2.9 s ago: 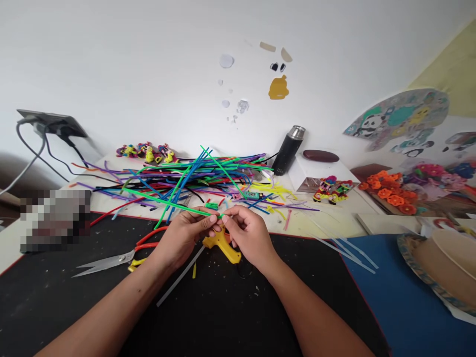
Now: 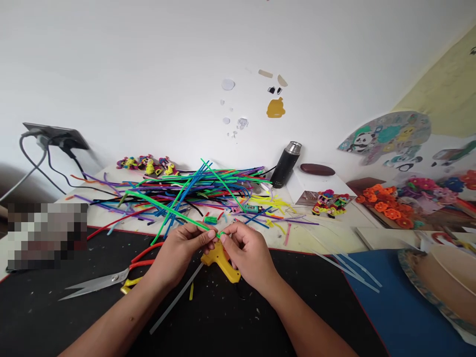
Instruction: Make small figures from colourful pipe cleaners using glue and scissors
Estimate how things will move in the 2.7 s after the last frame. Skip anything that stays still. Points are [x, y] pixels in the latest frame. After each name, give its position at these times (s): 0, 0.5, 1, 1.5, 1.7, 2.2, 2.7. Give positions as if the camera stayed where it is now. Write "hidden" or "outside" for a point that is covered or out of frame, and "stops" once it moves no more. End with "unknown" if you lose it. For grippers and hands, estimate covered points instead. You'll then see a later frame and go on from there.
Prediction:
green pipe cleaner: [173, 211] [173, 195] [165, 214] [154, 205] [173, 198] [158, 233] [160, 225]

